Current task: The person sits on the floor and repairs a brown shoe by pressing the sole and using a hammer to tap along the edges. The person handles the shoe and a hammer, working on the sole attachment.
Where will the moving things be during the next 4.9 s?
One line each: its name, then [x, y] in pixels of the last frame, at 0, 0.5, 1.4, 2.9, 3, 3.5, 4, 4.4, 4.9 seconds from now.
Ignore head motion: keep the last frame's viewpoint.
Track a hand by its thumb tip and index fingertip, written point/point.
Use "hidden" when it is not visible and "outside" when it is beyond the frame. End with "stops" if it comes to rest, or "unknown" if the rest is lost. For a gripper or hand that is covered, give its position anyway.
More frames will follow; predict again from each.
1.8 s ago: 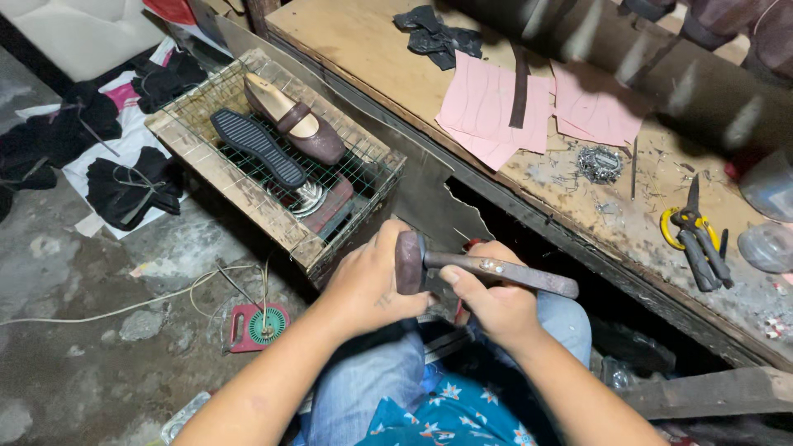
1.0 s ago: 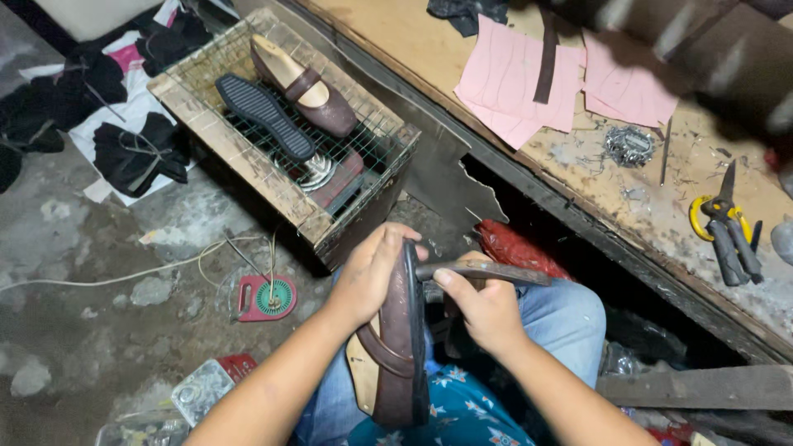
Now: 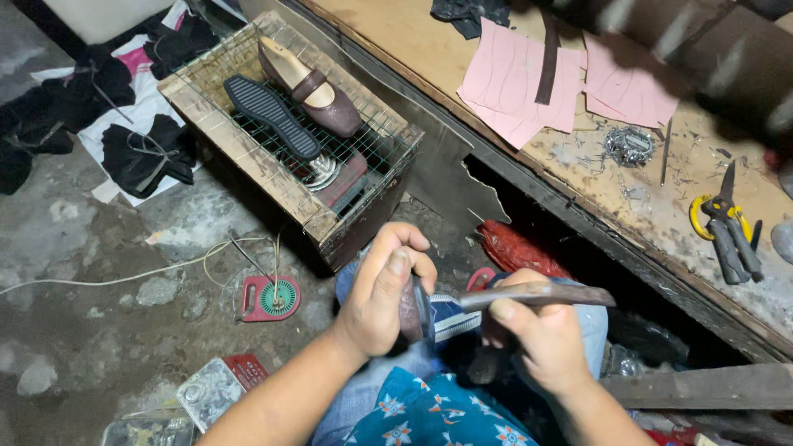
brown strap shoe with black sole: [415, 312] [378, 358] [384, 262] [400, 260] [405, 264] [404, 267] [401, 265] [440, 250] [465, 299]
cobbler's hammer with wooden handle: [527, 299] [456, 421] [486, 342] [497, 335] [507, 346] [520, 364] [523, 352] [570, 307] [613, 347]
left hand: [400, 253]/[424, 245] [354, 324]/[387, 333] [392, 255]/[373, 247] [406, 242]/[411, 239] [403, 244]/[411, 245] [405, 245]/[395, 257] [403, 276]/[404, 258] [370, 231]/[373, 194] [434, 250]/[424, 253]
right hand: [490, 306]/[489, 308] outside/[429, 419] [438, 344]/[462, 352] [447, 338]/[472, 344] [460, 343]/[485, 354] [471, 358]/[495, 365] [468, 352]/[488, 352] [520, 324]/[546, 295] [565, 349]/[574, 352]

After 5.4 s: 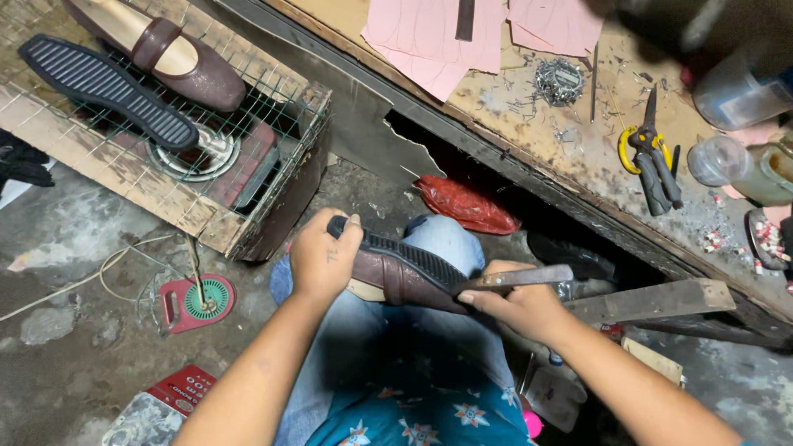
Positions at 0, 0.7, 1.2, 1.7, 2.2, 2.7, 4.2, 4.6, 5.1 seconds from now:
brown strap shoe with black sole: [399, 271] [399, 276] [389, 258] [391, 258] [389, 258] [389, 261] [397, 257] stops
cobbler's hammer with wooden handle: [518, 280] [426, 222] [478, 279] [420, 269] [429, 270] [452, 264] [775, 393] [791, 361] [497, 292]
left hand: [358, 220]/[347, 222] [359, 223]/[349, 227] [347, 270]/[332, 251] [352, 255]/[340, 240] [343, 256]/[335, 244] [336, 260]/[330, 246] [377, 291]/[383, 243] [373, 274]/[380, 244] [371, 285]/[380, 243]
right hand: [466, 300]/[481, 296] [407, 263]/[417, 251] [453, 324]/[455, 297] [432, 309]/[443, 281] [444, 316]/[458, 292] [470, 327]/[484, 319] [611, 387]/[603, 335] [644, 376]/[628, 328] [498, 328]/[523, 318]

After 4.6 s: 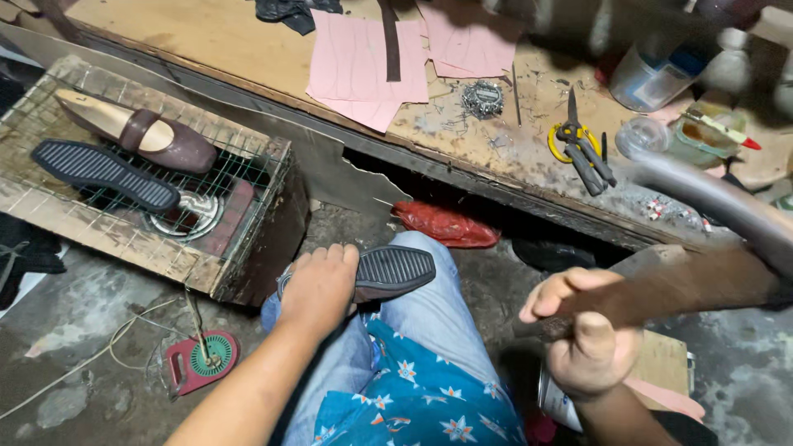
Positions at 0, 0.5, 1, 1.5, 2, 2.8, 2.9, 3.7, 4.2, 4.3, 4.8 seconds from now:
brown strap shoe with black sole: [363, 273] [365, 272] [364, 267] [364, 270] [353, 272] [363, 275] [358, 275] [355, 275] [358, 277] [360, 277] [321, 329]
cobbler's hammer with wooden handle: [688, 279] [468, 289] [458, 268] [547, 273] [408, 264] [492, 201] [448, 243] [389, 270] [388, 232] [496, 252] [372, 227]
left hand: [348, 290]/[348, 261] [348, 301]/[349, 260] [347, 294]/[346, 254] [353, 298]/[347, 255] [316, 284]/[304, 262] [318, 277]/[302, 253] [319, 278]/[298, 253] [332, 298]/[315, 262] [333, 304]/[317, 265] [332, 304]/[316, 264] [286, 285]/[292, 256]
right hand: [576, 322]/[562, 286] [474, 322]/[498, 310] [473, 324]/[489, 322] [495, 305]/[482, 281] [428, 310]/[442, 302] [440, 269]/[441, 268] [417, 270]/[421, 273] [409, 309]/[428, 296] [391, 293]/[405, 297] [443, 294]/[436, 257] [366, 255]/[356, 224]

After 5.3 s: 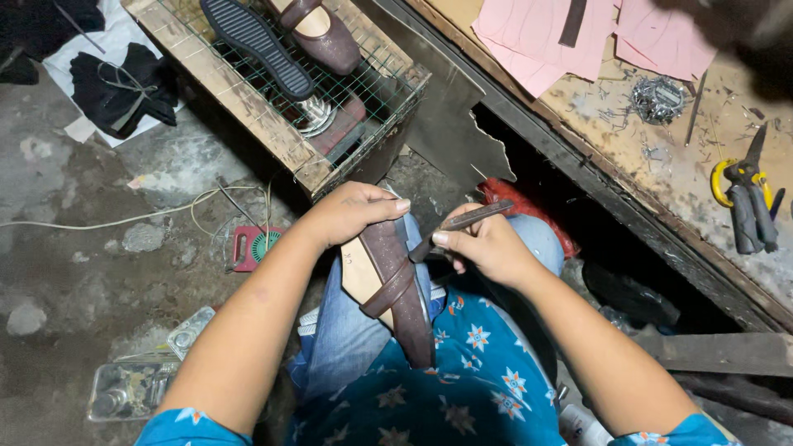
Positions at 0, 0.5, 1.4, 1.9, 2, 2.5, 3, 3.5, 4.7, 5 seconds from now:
brown strap shoe with black sole: [388, 282] [392, 285] [356, 210] [355, 204] [357, 205] [352, 210] [358, 212] [357, 212] [383, 217] [387, 215]
cobbler's hammer with wooden handle: [461, 225] [461, 232] [474, 210] [454, 258] [452, 260] [442, 262] [474, 273] [425, 214] [453, 260] [468, 227]
left hand: [404, 207]/[404, 217] [409, 210]/[406, 219] [340, 132]/[339, 134] [354, 130]/[353, 137] [354, 132]/[350, 142] [354, 140]/[346, 140] [341, 142]/[336, 150] [342, 145]/[336, 142] [408, 149]/[384, 137] [414, 152]/[391, 135]
right hand: [438, 237]/[445, 238] [429, 247]/[442, 255] [454, 230]/[446, 214] [429, 262]/[433, 256] [429, 263]/[435, 257] [416, 260]/[422, 251] [443, 269]/[450, 260] [389, 214]/[402, 211] [428, 264]/[454, 253] [432, 246]/[456, 245]

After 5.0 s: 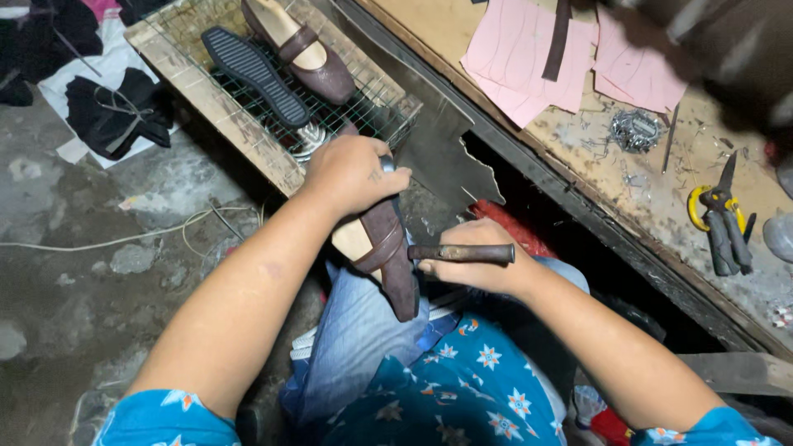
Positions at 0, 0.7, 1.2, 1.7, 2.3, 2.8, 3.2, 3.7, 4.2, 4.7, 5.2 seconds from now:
brown strap shoe with black sole: [380, 240] [380, 243] [380, 246] [386, 296] [389, 299] [405, 311] [426, 244] [419, 265] [414, 281] [379, 292] [396, 258]
cobbler's hammer with wooden handle: [460, 253] [456, 266] [472, 256] [467, 258] [468, 247] [506, 301] [546, 296] [515, 310] [531, 295] [512, 341] [512, 333]
left hand: [407, 180]/[385, 163] [407, 182]/[386, 169] [415, 184]/[389, 171] [396, 199]/[384, 222] [407, 211]/[400, 231] [434, 290]/[424, 240] [432, 274]/[448, 212] [437, 287]/[443, 238] [431, 307]/[438, 260] [337, 258]/[361, 252] [371, 250]/[400, 230]
right hand: [426, 272]/[448, 270] [432, 278]/[440, 268] [434, 273]/[451, 270] [435, 267]/[449, 268] [433, 261]/[452, 263] [460, 299]/[496, 295] [488, 288]/[519, 286] [476, 309]/[505, 295] [477, 314]/[511, 305] [459, 355]/[498, 335] [467, 339]/[455, 298]

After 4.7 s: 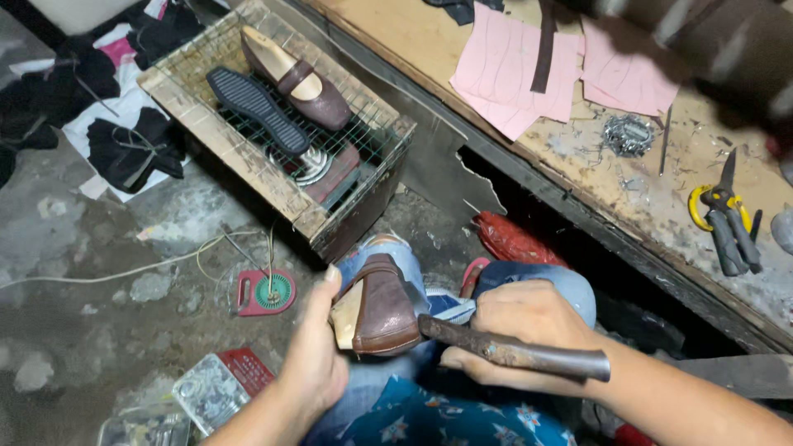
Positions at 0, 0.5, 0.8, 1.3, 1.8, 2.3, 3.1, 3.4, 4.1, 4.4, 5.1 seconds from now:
brown strap shoe with black sole: [378, 307] [394, 273] [395, 255] [390, 253] [387, 251] [396, 261] [475, 268] [479, 263] [478, 262] [477, 261] [456, 273]
cobbler's hammer with wooden handle: [506, 351] [508, 343] [488, 337] [484, 318] [470, 308] [489, 279] [535, 322] [523, 342] [528, 332] [520, 337] [526, 320]
left hand: [335, 277]/[360, 269] [369, 267]/[397, 246] [374, 250]/[399, 226] [368, 255]/[395, 236] [370, 257]/[397, 244] [373, 258]/[405, 246] [466, 260]/[466, 249] [475, 261]/[478, 249] [467, 262]/[470, 254] [468, 264]/[469, 248] [434, 278]/[432, 255]
right hand: [454, 366]/[492, 346] [465, 351]/[450, 310] [449, 328]/[440, 300] [445, 322]/[438, 293] [437, 321]/[428, 296] [485, 306]/[488, 270] [488, 332]/[494, 327] [475, 336]/[495, 333] [483, 330]/[496, 333] [478, 325]/[491, 324] [480, 341]/[495, 339]

